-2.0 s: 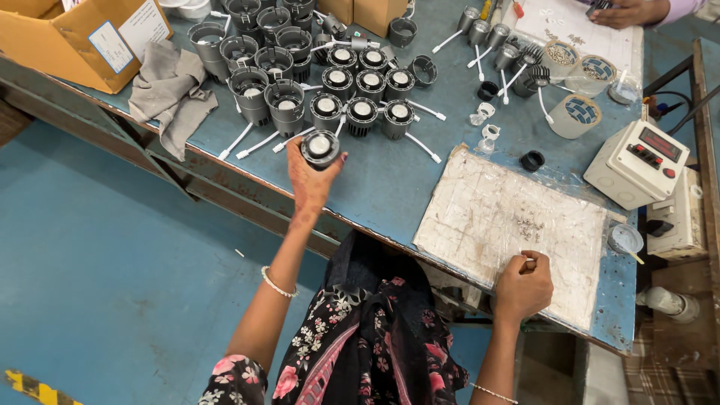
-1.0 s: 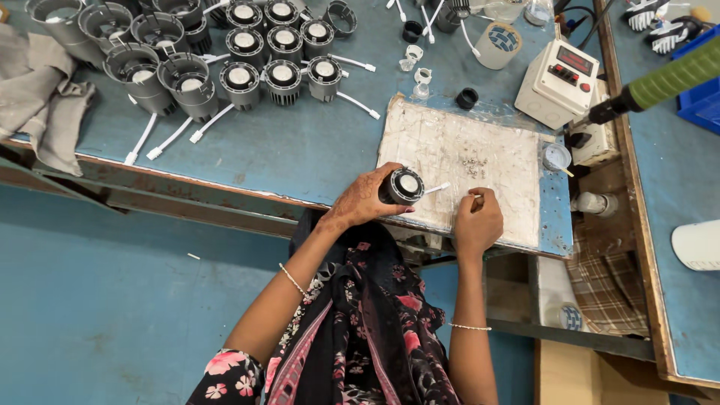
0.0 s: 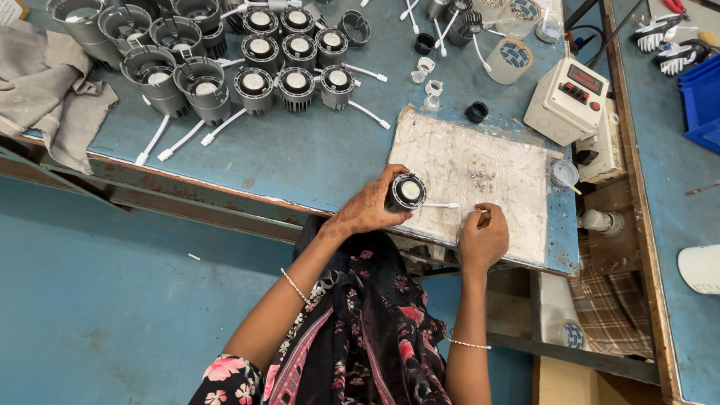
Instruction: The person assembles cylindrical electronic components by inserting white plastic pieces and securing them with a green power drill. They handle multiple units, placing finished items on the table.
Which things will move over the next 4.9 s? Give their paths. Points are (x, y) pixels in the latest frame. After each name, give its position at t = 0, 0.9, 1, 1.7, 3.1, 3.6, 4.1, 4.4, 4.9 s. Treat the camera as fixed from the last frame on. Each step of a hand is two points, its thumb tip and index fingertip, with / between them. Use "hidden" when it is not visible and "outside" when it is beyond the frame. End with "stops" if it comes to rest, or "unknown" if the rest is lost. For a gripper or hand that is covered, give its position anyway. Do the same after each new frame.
gray plastic housing ring: (354, 28) (354, 28) (354, 28) hidden (445, 182) (426, 171) (415, 180) stops
left hand: (410, 217)/(404, 170) (405, 186)/(399, 150) (394, 147)/(392, 125) (407, 25)/(410, 20) (406, 219)/(398, 176) (402, 218)/(398, 178) (399, 219)/(395, 177) stops
right hand: (477, 213)/(477, 210) (476, 212)/(476, 208) (476, 212)/(476, 208) (485, 218)/(485, 215) (435, 201)/(449, 169) (418, 193)/(424, 158) (402, 210)/(414, 155) (405, 213)/(411, 154) (410, 215)/(408, 159)

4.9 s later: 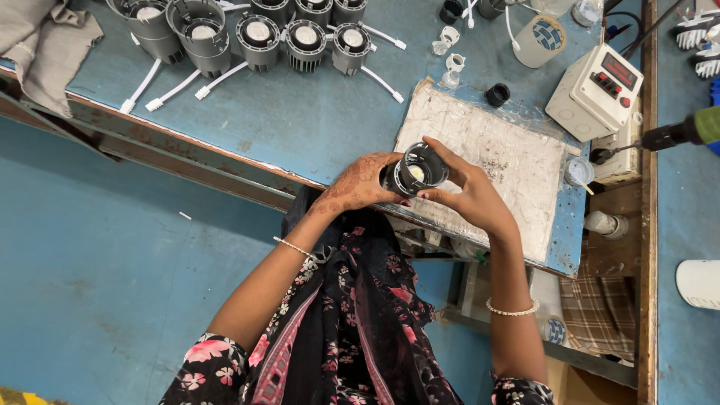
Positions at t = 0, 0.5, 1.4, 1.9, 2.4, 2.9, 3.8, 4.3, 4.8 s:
gray cylindrical LED module with white cable: (405, 178) (405, 182) (406, 179) (407, 180) (410, 177) (420, 185) (428, 201) stops
left hand: (403, 203)/(408, 160) (404, 208)/(408, 164) (405, 207)/(407, 159) (406, 208)/(417, 149) (410, 211)/(419, 146) (422, 213)/(430, 143) (446, 181)/(457, 166) (439, 169)/(451, 157) (437, 171)/(447, 162)
right hand: (419, 201)/(426, 140) (422, 203)/(417, 144) (421, 205)/(411, 145) (415, 207)/(425, 140) (403, 208)/(447, 163) (405, 214)/(454, 162) (435, 224)/(459, 170) (418, 207)/(452, 184) (408, 205)/(448, 188)

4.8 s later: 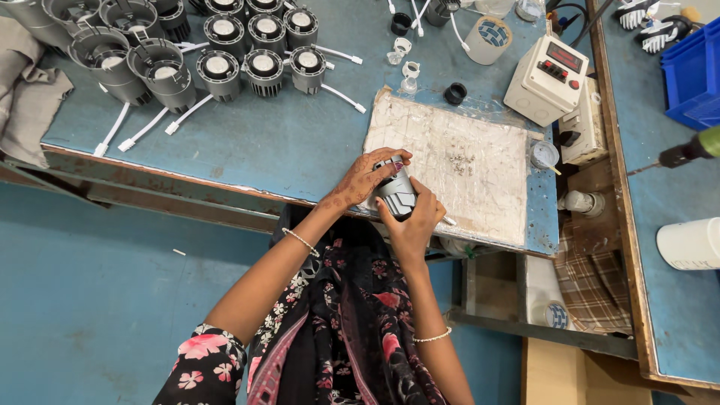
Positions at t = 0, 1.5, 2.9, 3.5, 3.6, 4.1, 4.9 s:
left hand: (400, 166)/(409, 157) (395, 223)/(400, 155) stops
right hand: (378, 202)/(413, 180) (385, 217)/(414, 182) (443, 165)/(443, 149) (453, 145)/(457, 145) (453, 145)/(455, 144) (444, 142)/(448, 143) (396, 179)/(394, 171)

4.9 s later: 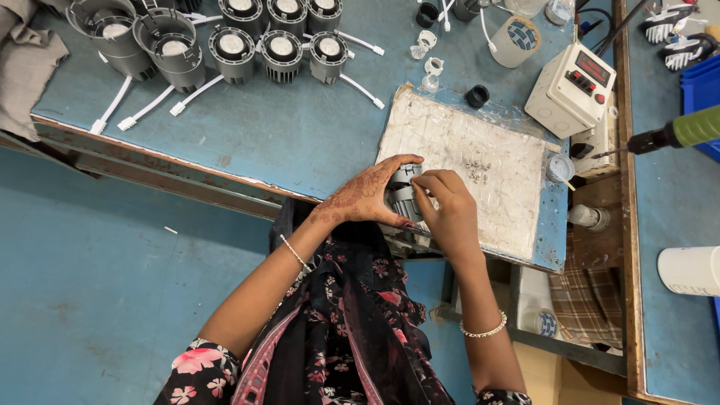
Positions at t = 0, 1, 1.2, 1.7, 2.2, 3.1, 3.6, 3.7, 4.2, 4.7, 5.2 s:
gray cylindrical LED module with white cable: (406, 201) (411, 205) (413, 207) (413, 207) (410, 204) (410, 202) (412, 203) (412, 203) (411, 202) (413, 203) (425, 209)
gray plastic housing ring: (405, 175) (406, 180) (409, 181) (408, 180) (406, 178) (406, 177) (407, 177) (407, 177) (406, 176) (408, 178) (420, 182)
green power drill: (692, 129) (692, 129) (692, 129) (669, 130) (595, 107) (561, 117) (563, 118) (557, 115) (543, 114) (602, 103) outside
left hand: (410, 228)/(420, 158) (410, 229)/(419, 161) (411, 231)/(421, 163) (410, 232)/(421, 163) (411, 231)/(421, 162) (411, 230)/(421, 160) (412, 230)/(421, 160) (412, 230)/(421, 159) (412, 230)/(421, 160) (412, 230)/(422, 161) (423, 234)/(438, 162)

